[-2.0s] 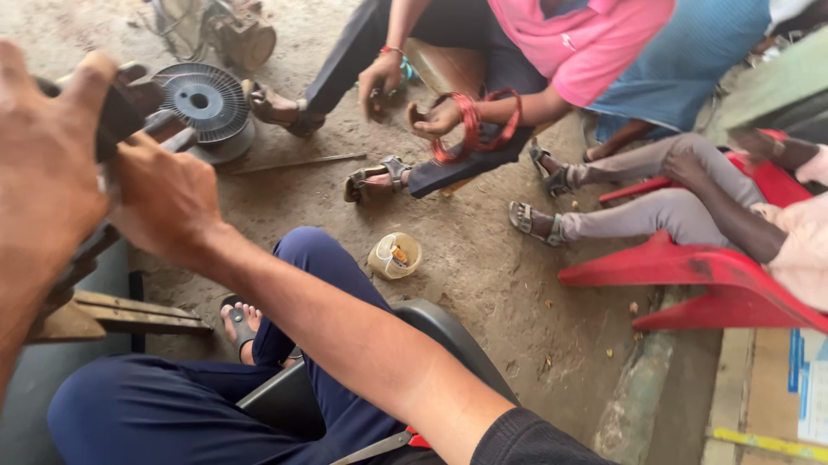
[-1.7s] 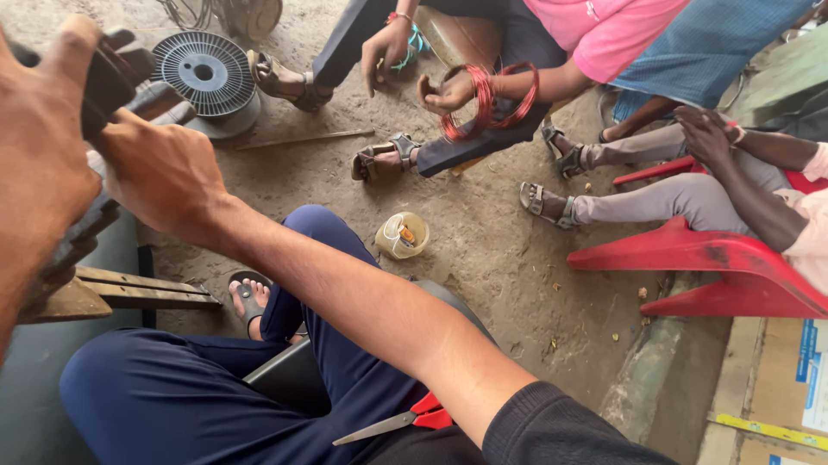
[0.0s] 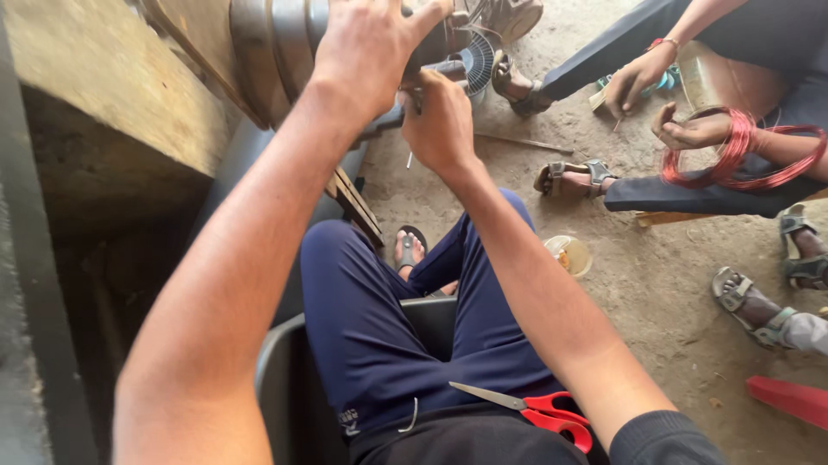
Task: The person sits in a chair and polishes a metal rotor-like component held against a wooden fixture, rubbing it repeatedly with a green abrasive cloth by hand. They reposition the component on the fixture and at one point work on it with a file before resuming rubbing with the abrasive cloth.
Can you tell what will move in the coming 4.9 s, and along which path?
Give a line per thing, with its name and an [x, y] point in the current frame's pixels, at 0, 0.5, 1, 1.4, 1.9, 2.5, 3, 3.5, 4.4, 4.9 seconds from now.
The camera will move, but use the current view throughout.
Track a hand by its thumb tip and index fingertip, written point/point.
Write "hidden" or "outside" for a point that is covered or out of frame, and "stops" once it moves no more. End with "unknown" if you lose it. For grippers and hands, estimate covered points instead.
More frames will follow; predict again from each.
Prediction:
stepped metal rotor-like component: [304, 52] [296, 58] [289, 64] [310, 63] [321, 61] [321, 65] [311, 63] [303, 60] [294, 48] [299, 36]

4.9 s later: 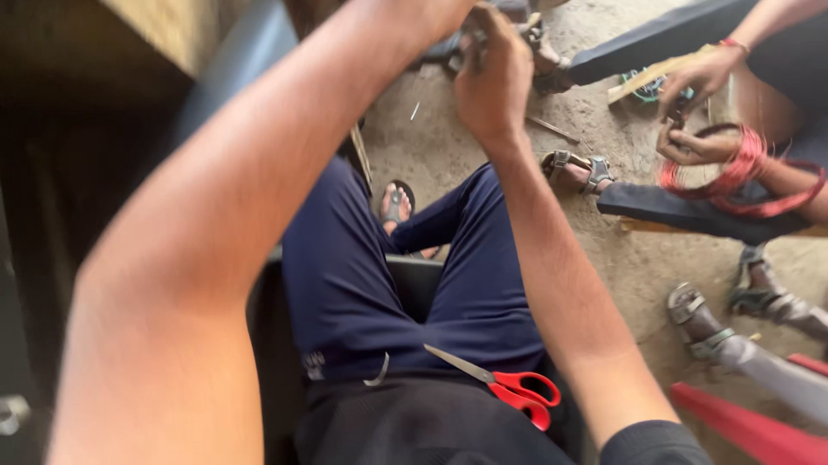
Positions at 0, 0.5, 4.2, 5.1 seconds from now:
right hand: [469, 39]/[463, 12] [449, 21]/[463, 17] [455, 147]/[451, 136] [424, 41]/[435, 48]

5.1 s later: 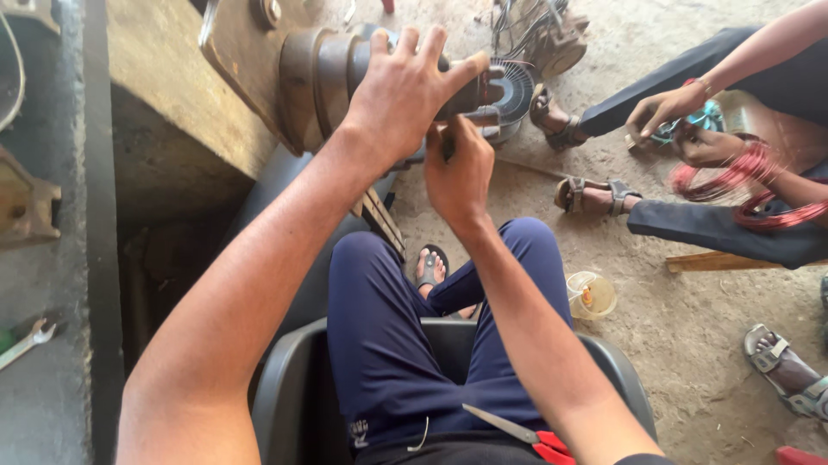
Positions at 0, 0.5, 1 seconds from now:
stepped metal rotor-like component: [349, 88] [360, 94] [376, 90]
right hand: [429, 130]/[439, 134] [429, 129]/[437, 133] [446, 136]/[457, 145]

